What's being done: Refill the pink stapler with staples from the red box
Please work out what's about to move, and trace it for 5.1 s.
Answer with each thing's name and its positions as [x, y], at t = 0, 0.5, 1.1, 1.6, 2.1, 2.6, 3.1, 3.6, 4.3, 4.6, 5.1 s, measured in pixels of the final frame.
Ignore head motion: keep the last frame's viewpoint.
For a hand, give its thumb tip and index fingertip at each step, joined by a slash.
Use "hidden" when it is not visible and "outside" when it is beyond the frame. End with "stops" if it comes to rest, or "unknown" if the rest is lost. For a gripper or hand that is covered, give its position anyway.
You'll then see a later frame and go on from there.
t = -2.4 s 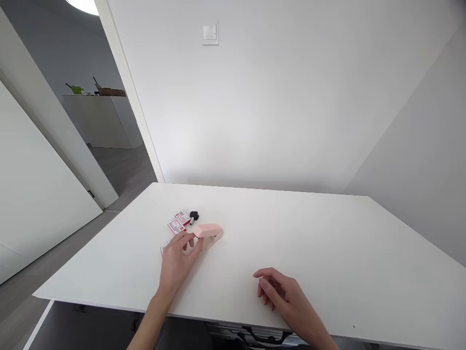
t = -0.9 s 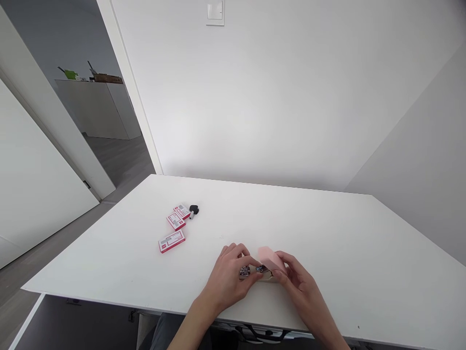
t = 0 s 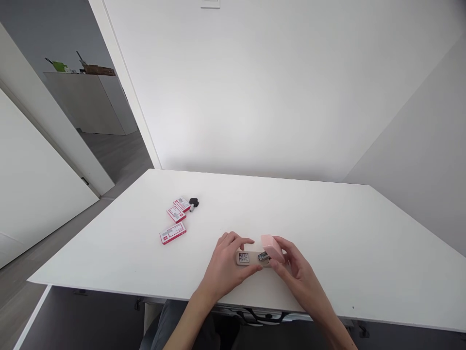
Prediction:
pink stapler: [264, 253] [258, 252] [260, 255] [273, 256] [289, 255] [294, 260] [293, 265] [294, 267] [294, 266] [298, 274] [298, 274]
red and white staple box: [173, 233] [173, 233] [173, 233] [173, 233] [173, 233] [173, 233] [173, 233] [173, 233] [175, 233] [181, 239] [215, 263]
left hand: [260, 267]/[254, 245] [203, 239]/[206, 235] [255, 259]/[249, 261] [270, 260]/[266, 257] [281, 262]/[282, 256] [286, 273]/[285, 260] [262, 267]/[259, 250] [200, 261]/[201, 249] [170, 243]/[163, 232] [176, 246]/[172, 237] [209, 274]/[207, 256]
right hand: [273, 258]/[272, 240] [274, 255]/[271, 241] [267, 263]/[265, 250] [278, 255]/[269, 246] [299, 248]/[287, 234] [301, 254]/[293, 247] [317, 262]/[314, 235] [328, 256]/[321, 244] [327, 262]/[325, 251] [350, 276]/[350, 262] [236, 314]/[227, 293]

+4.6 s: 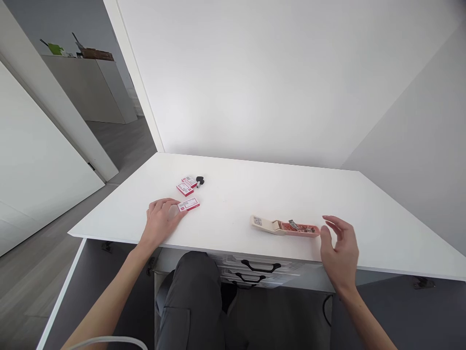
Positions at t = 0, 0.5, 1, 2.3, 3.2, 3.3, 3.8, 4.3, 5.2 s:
red and white staple box: [189, 205] [219, 218] [218, 222] [218, 210] [213, 216] [212, 215] [191, 207] [188, 202] [188, 202]
strip of metal staples: hidden hidden hidden [211, 223] [211, 223] [211, 223] [211, 223] [213, 220] [282, 233]
left hand: [185, 211]/[181, 205] [214, 225]/[212, 216] [216, 228]/[214, 217] [202, 214]/[205, 211] [204, 219]/[206, 219] [203, 217]/[207, 220] [182, 202]/[181, 207] [212, 221]/[214, 222] [281, 235]/[274, 223]
right hand: [324, 226]/[326, 218] [235, 250]/[228, 237] [231, 238]/[227, 226] [229, 231]/[221, 217] [222, 240]/[221, 210] [223, 241]/[223, 213] [314, 239]/[310, 228] [337, 233]/[336, 229] [285, 236]/[275, 231]

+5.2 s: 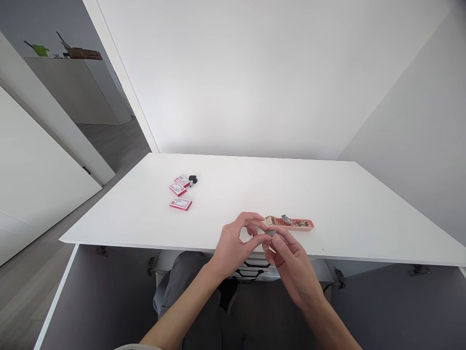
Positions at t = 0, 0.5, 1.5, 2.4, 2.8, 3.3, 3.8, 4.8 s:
pink stapler: [285, 224] [285, 224] [277, 221] [273, 221] [280, 222] [281, 220] [276, 218] [258, 217]
strip of metal staples: [270, 232] [282, 236] [284, 218] hidden hidden hidden hidden hidden
left hand: [270, 234]/[263, 222] [283, 241]/[276, 228] [257, 240]/[256, 220] [257, 240]/[256, 221] [256, 240]/[256, 221] [255, 237]/[253, 212] [254, 238]/[252, 212] [254, 238]/[248, 208]
right hand: [274, 234]/[265, 230] [287, 238]/[276, 234] [293, 219]/[290, 214] [281, 219]/[280, 217] [301, 221]/[304, 201] [295, 217]/[293, 211] [282, 216]/[283, 211] [251, 219]/[265, 226]

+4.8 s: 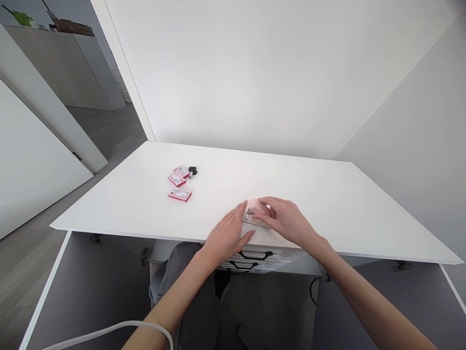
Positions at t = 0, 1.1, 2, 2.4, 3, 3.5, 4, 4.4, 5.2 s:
pink stapler: [257, 211] [257, 217] [268, 193] stops
red and white staple box: [180, 194] [180, 194] [235, 200] [259, 194] [265, 191] stops
pair of red and white staple boxes: [179, 176] [179, 176] [179, 176] [179, 176] [179, 176] [178, 173] [176, 173] [239, 191] [257, 194]
left hand: [253, 231]/[249, 201] [213, 214]/[209, 194] [237, 212]/[230, 185] [257, 206]/[253, 181] [209, 180]/[204, 168] [188, 176]/[175, 162] [185, 175]/[171, 164] [243, 197]/[242, 176] [266, 211]/[266, 175]
right hand: [253, 212]/[266, 219] [265, 227]/[266, 221] [267, 204]/[277, 204] [264, 205]/[270, 202] [278, 194]/[274, 196] stops

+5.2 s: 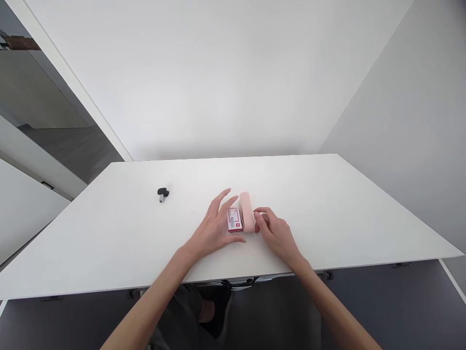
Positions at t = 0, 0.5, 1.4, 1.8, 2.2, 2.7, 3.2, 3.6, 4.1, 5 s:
pink stapler: [247, 212] [247, 212] [247, 212] [247, 212] [247, 212] [247, 212] [247, 212] [247, 212] [251, 211] [298, 198]
red and white staple box: [236, 230] [236, 230] [236, 230] [236, 230] [236, 230] [236, 230] [236, 230] [236, 230] [236, 237] [289, 215]
pair of red and white staple boxes: [234, 219] [235, 217] [236, 218] [236, 218] [236, 218] [236, 218] [236, 218] [236, 218] [241, 217] [289, 201]
small black clip: [162, 193] [162, 193] [162, 193] [166, 192] [215, 200] [234, 204] [234, 204] [234, 204] [238, 202] [276, 192]
left hand: [246, 240]/[240, 197] [232, 231]/[225, 200] [191, 199]/[186, 186] [168, 196]/[162, 188] [211, 202]/[213, 190] [222, 205]/[228, 194] [222, 209]/[229, 197] [176, 208]/[174, 194] [169, 210]/[171, 199] [168, 211]/[171, 199]
right hand: [256, 214]/[254, 216] [254, 216]/[251, 219] [254, 217]/[252, 220] [254, 218]/[252, 221] [254, 218]/[252, 222] [253, 217]/[252, 222] [255, 218]/[251, 219] [255, 229]/[253, 228] [189, 225]/[202, 205] [248, 199]/[255, 187]

